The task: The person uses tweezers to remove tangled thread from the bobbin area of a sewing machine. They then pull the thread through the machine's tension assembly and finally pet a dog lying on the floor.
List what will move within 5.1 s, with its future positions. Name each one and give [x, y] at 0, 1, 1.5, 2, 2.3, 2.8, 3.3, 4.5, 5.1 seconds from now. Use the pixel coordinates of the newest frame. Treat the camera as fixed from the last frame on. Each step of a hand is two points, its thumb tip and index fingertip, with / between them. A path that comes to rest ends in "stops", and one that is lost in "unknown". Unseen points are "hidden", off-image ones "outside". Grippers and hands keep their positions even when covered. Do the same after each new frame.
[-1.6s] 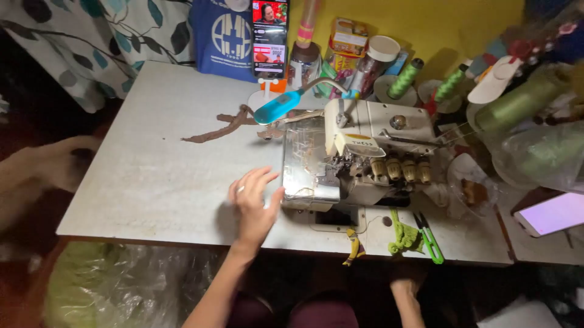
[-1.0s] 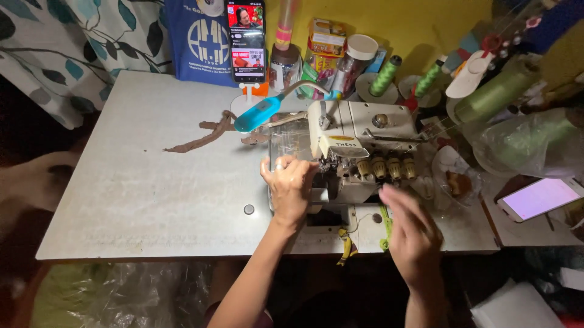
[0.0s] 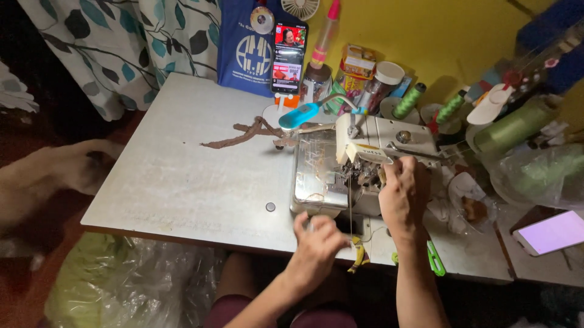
green thread snips: [434, 257] [434, 257] [434, 257] [434, 257] [434, 257] [434, 257] [434, 257] [434, 244] [433, 249]
length of brownish thread: [350, 214] [269, 277] [350, 186] [354, 207] [331, 259] [317, 267] [349, 187] [337, 190] [335, 212]
left hand: [343, 243]/[341, 246] [234, 319]/[235, 324] [351, 188]/[338, 183] [351, 230]/[349, 233] [320, 297]/[316, 301] [307, 312]/[299, 310] [351, 194]/[342, 196] [356, 195]/[328, 187] [330, 219]/[326, 224]
right hand: [392, 170]/[390, 166] [392, 168]/[389, 161] [392, 166]/[387, 168] [390, 168]/[385, 169] [396, 172]/[389, 158] [392, 171]/[389, 160] [389, 168]/[386, 168] [431, 235]/[433, 228] [429, 250]/[435, 245]

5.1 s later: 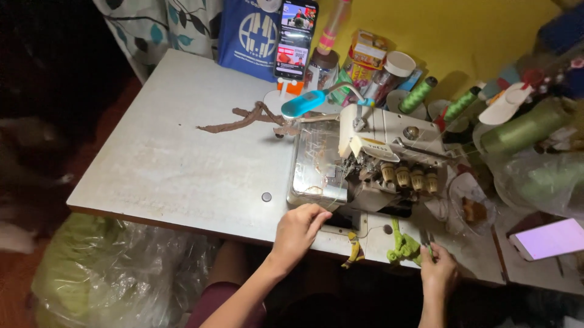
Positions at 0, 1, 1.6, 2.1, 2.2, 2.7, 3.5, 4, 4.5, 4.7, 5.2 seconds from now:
green thread snips: [429, 248] [332, 221] [412, 234] [421, 243] stops
length of brownish thread: [335, 206] [320, 227] [329, 269] [334, 286] [329, 272] [335, 273] [341, 270] [329, 287] [330, 282] [326, 288] [315, 279]
left hand: [329, 213]/[325, 218] [319, 231]/[316, 247] [325, 276]/[327, 274] [344, 280]/[351, 280] [320, 260]/[328, 256] [294, 288]/[297, 273] [301, 269]/[302, 269] [331, 282]/[336, 279] [314, 288]/[309, 286] [325, 302]/[327, 301] [310, 287]/[316, 286]
right hand: [425, 248]/[431, 244] [327, 229]/[338, 220] [407, 234]/[418, 227] [331, 303]/[327, 307] [341, 291]/[331, 297] [386, 277]/[379, 275] [385, 275]/[381, 268] [334, 307]/[314, 257] [352, 274]/[344, 275] [323, 269]/[318, 280] [312, 273]/[311, 286]

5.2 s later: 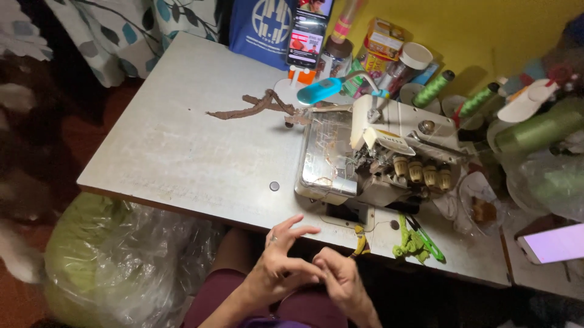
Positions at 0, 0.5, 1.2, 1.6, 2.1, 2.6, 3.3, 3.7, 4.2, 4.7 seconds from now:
length of brownish thread: [321, 268] [320, 255] [316, 263] [314, 259] hidden hidden hidden hidden hidden hidden
light green thread strand: hidden hidden hidden hidden hidden hidden hidden hidden [355, 170] [359, 157]
left hand: [317, 275]/[322, 274] [313, 266]/[321, 257] [312, 269]/[310, 269] [314, 266]/[317, 259] [329, 314]/[342, 304] [302, 231]/[314, 224] [347, 154]/[342, 136] [367, 162]/[346, 159] [356, 172]/[345, 172] [352, 159]/[349, 161]
right hand: [319, 262]/[316, 274] [317, 264]/[314, 280] [326, 256]/[321, 256] [309, 263]/[310, 251] [356, 284]/[354, 282] [393, 264]/[392, 258] [388, 269]/[386, 267] [370, 265]/[368, 263] [367, 258]/[366, 255] [368, 263]/[366, 260]

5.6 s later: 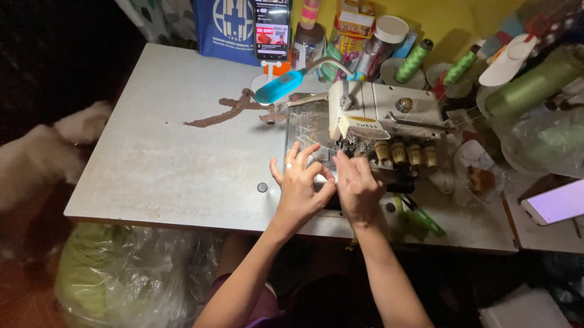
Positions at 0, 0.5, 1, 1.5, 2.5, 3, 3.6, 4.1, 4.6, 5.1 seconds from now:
light green thread strand: [336, 164] [336, 163] [330, 162] [351, 169] [343, 170] [345, 172] [343, 172] stops
left hand: [332, 180]/[326, 181] [333, 153]/[335, 149] [314, 168]/[322, 164] [337, 176]/[353, 164] [335, 172]/[331, 175] [338, 173]/[333, 177] [335, 172]/[331, 176] [331, 173]/[330, 176] stops
right hand: [334, 158]/[336, 154] [336, 174]/[334, 174] [336, 177]/[336, 175] [345, 181]/[344, 181] [420, 179]/[419, 184] [430, 188]/[426, 188] [411, 183]/[412, 188] [418, 180]/[414, 188] [425, 183]/[421, 181] [406, 188]/[408, 194]

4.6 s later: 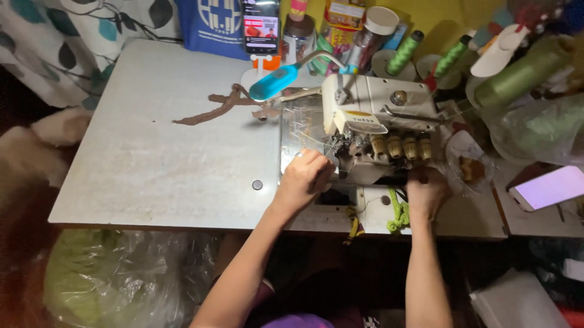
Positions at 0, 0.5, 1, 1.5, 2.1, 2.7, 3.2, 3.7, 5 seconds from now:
long metal tweezers: hidden hidden hidden hidden [489, 175] [387, 195] [388, 187] [373, 192] [367, 193]
light green thread strand: [336, 160] [336, 164] [338, 166] [339, 167] [345, 169] [342, 161] [345, 157] stops
left hand: [327, 167]/[324, 172] [328, 167]/[325, 171] [331, 168]/[329, 170] [330, 166]/[327, 170] [335, 170]/[335, 175] [333, 169]/[337, 169] [335, 166]/[341, 164] stops
right hand: [420, 174]/[416, 172] [401, 179]/[402, 185] [393, 182]/[399, 182] [397, 183]/[402, 183] [469, 168]/[486, 167] [397, 190]/[398, 190] [377, 184]/[382, 179] [360, 183]/[369, 184] [354, 181]/[363, 186]

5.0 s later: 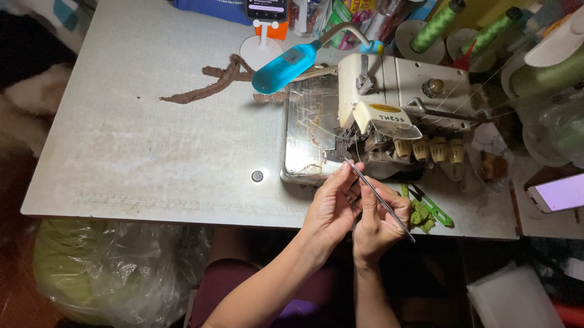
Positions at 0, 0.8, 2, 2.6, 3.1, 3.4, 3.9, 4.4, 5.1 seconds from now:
long metal tweezers: [381, 201] [383, 201] [363, 188] stops
left hand: [348, 163]/[353, 162] [350, 165]/[354, 163] [333, 135]/[341, 137] [327, 131]/[335, 123] [327, 131]/[336, 123] [327, 131]/[336, 123] [339, 131]/[341, 132] stops
right hand: [367, 186]/[377, 192] [367, 186]/[378, 192] [353, 169]/[357, 177] stops

